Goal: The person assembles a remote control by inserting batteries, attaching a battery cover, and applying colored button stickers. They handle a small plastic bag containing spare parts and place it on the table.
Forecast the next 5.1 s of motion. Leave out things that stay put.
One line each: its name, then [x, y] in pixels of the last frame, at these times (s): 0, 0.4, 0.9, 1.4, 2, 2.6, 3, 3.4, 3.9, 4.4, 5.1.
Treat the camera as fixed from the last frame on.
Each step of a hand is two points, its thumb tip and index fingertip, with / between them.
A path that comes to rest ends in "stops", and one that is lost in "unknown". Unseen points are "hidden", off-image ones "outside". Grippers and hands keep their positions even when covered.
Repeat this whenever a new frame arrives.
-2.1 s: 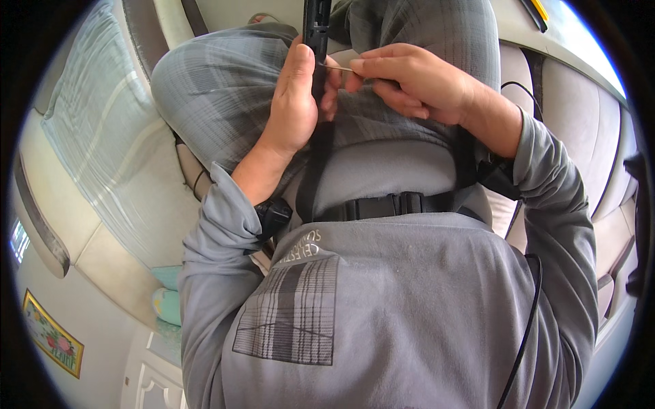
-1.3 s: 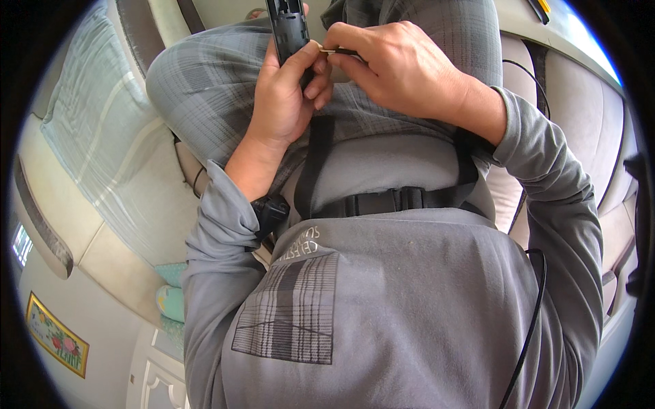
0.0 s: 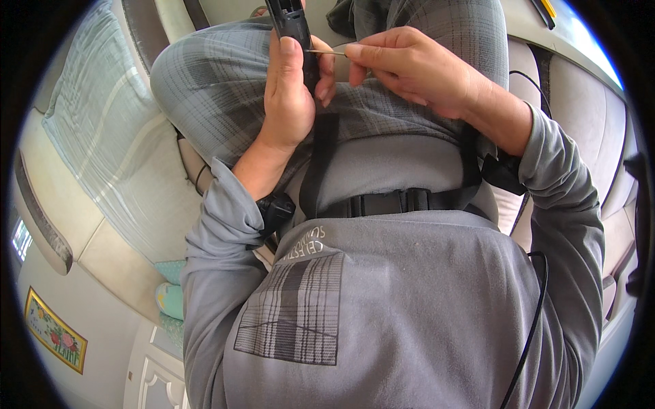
black remote control: [295, 33] [296, 33] [292, 34] [292, 35] [299, 36] [303, 36] [302, 32] [323, 27] [310, 31] [311, 31] [318, 39]
small black-handled screwdriver: [353, 55] [344, 51] [345, 50] [349, 49] [343, 54] [349, 58] [352, 52] [364, 46] [366, 40] [368, 42] [371, 40]
left hand: [286, 39]/[319, 27] [273, 39]/[329, 52] [254, 45]/[328, 64] [220, 53]/[327, 48] [222, 52]/[319, 9] [265, 58]/[330, 48] [328, 46]/[323, 29] [304, 38]/[327, 19] [299, 36]/[330, 31] [300, 39]/[327, 29] [311, 45]/[334, 37]
right hand: [353, 49]/[357, 81] [348, 56]/[358, 50] [337, 51]/[339, 53] [342, 50]/[345, 63] [345, 58]/[341, 66] [353, 69]/[352, 56] [358, 58]/[358, 52] [350, 50]/[356, 55] [351, 48]/[356, 42] [358, 51]/[359, 44] [379, 55]/[380, 45]

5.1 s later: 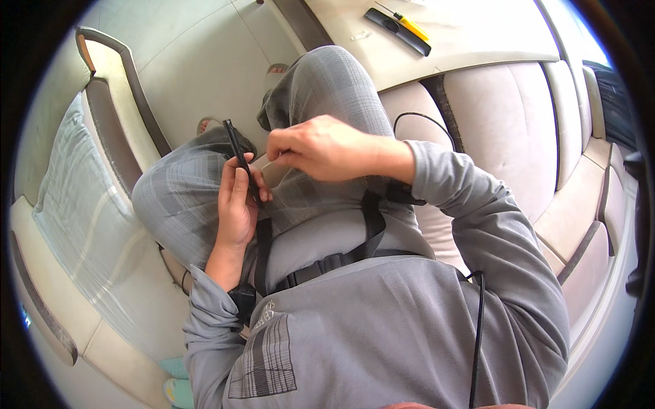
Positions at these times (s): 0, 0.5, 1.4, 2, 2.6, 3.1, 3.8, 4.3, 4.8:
small black-handled screwdriver: [274, 153] [407, 20] [412, 19] [417, 23] [310, 130] [287, 139] [290, 139] [289, 151] [284, 148]
left hand: [237, 169]/[252, 155] [244, 168]/[256, 157] [229, 164]/[263, 155] [224, 163]/[264, 154] [228, 167]/[266, 144] [227, 164]/[267, 145] [230, 163]/[270, 169] [227, 164]/[272, 154] [223, 166]/[244, 202]
right hand: [283, 164]/[282, 154] [395, 23]/[403, 23] [404, 21]/[409, 19] [408, 24]/[411, 23] [301, 136]/[287, 132] [277, 146]/[267, 140] [280, 148]/[269, 141] [279, 160]/[274, 156] [274, 154]/[273, 152]

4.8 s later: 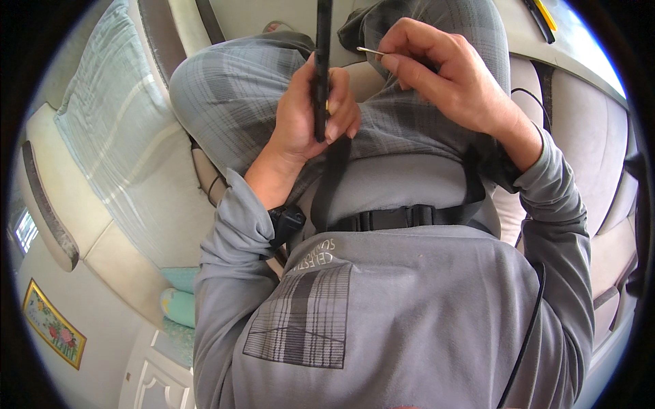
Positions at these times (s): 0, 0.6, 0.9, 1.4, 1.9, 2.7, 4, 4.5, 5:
black remote control: [322, 63] [306, 64] [311, 66] [341, 63] [373, 52] [366, 86] [364, 113] [361, 115] [367, 117]
small black-handled screwdriver: [403, 57] [406, 51] [409, 45] [383, 30] [399, 68] [416, 120] [430, 69] [424, 72] [426, 79]
left hand: [311, 55]/[325, 106] [277, 67]/[311, 108] [308, 74]/[318, 108] [334, 68]/[359, 100] [342, 68]/[367, 59] [333, 66]/[364, 59] [396, 132]/[385, 86] [389, 123]/[381, 92] [395, 126]/[374, 103]
right hand: [390, 59]/[386, 57] [383, 48]/[382, 42] [376, 56]/[377, 50] [346, 35]/[347, 50] [385, 8]/[380, 25] [399, 136]/[406, 119] [429, 81]/[430, 74] [421, 84]/[423, 78] [426, 90]/[429, 85]

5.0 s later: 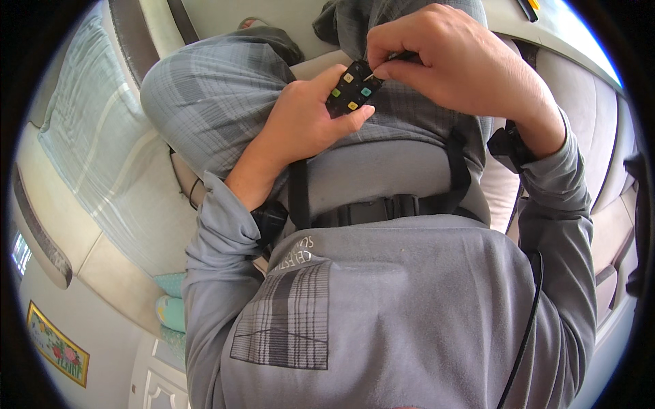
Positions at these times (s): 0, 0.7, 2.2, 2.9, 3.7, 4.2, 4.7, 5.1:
black remote control: [341, 105] [321, 88] [340, 67] [354, 65] [349, 57] [348, 66] [349, 69] [335, 59]
small black-handled screwdriver: [397, 59] [384, 22] hidden hidden hidden [354, 15] [351, 18] [359, 24]
left hand: [371, 112]/[348, 90] [336, 76]/[347, 79] [317, 78]/[357, 58] [345, 104]/[371, 66] [339, 76]/[357, 58] [333, 72]/[355, 76] [324, 70]/[342, 65] [312, 59]/[328, 54]
right hand: [398, 71]/[402, 65] [383, 17]/[373, 22] outside/[354, 8] outside/[343, 11] [335, 1]/[325, 14] [336, 12]/[320, 23] [336, 16]/[324, 29] [329, 20]/[335, 40]

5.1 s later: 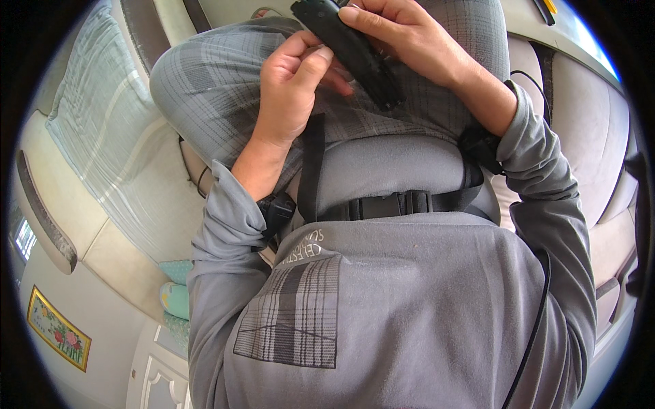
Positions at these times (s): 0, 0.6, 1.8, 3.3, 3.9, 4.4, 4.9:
black remote control: [350, 51] [341, 53] [330, 55] [337, 52] [342, 58] [338, 56] [344, 46]
small black-handled screwdriver: [375, 17] [386, 25] [384, 28] [378, 17] [381, 21] [387, 24] outside
left hand: [326, 50]/[342, 46] [309, 42]/[331, 38] [313, 37]/[327, 34] [350, 52]/[364, 59] [338, 47]/[362, 66] [338, 48]/[361, 52] [335, 55]/[348, 37]
right hand: [345, 11]/[350, 33] [356, 34]/[346, 38] [348, 40]/[333, 32] [346, 23]/[346, 30] [350, 30]/[343, 36] [353, 37]/[339, 24] outside/[357, 4]

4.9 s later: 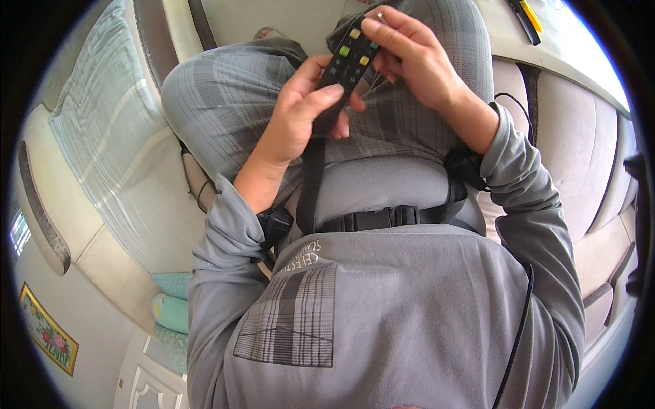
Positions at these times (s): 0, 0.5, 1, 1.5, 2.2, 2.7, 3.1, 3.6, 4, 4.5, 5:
black remote control: [345, 74] [322, 49] [305, 58] [282, 107] [308, 100] [339, 76] [377, 97] [371, 127] [366, 123] stops
small black-handled screwdriver: [386, 22] [383, 14] [385, 49] [404, 43] [557, 16] [538, 2] hidden hidden hidden hidden [531, 15]
left hand: [337, 82]/[349, 64] [295, 69]/[308, 40] [288, 73]/[291, 55] [234, 63]/[266, 85] [271, 54]/[296, 74] [290, 60]/[322, 63] [321, 88]/[362, 82] [361, 138]/[381, 101] [362, 137]/[383, 103] [361, 132]/[380, 101] [362, 131]/[377, 96]
right hand: [368, 25]/[358, 35] [383, 10]/[367, 20] [366, 23]/[342, 39] [391, 19]/[375, 44] [548, 11]/[546, 6] [520, 1]/outside [504, 8]/[507, 2] [520, 12]/[520, 7] [519, 17]/[516, 8] [517, 16]/[515, 9] [532, 15]/[525, 7]

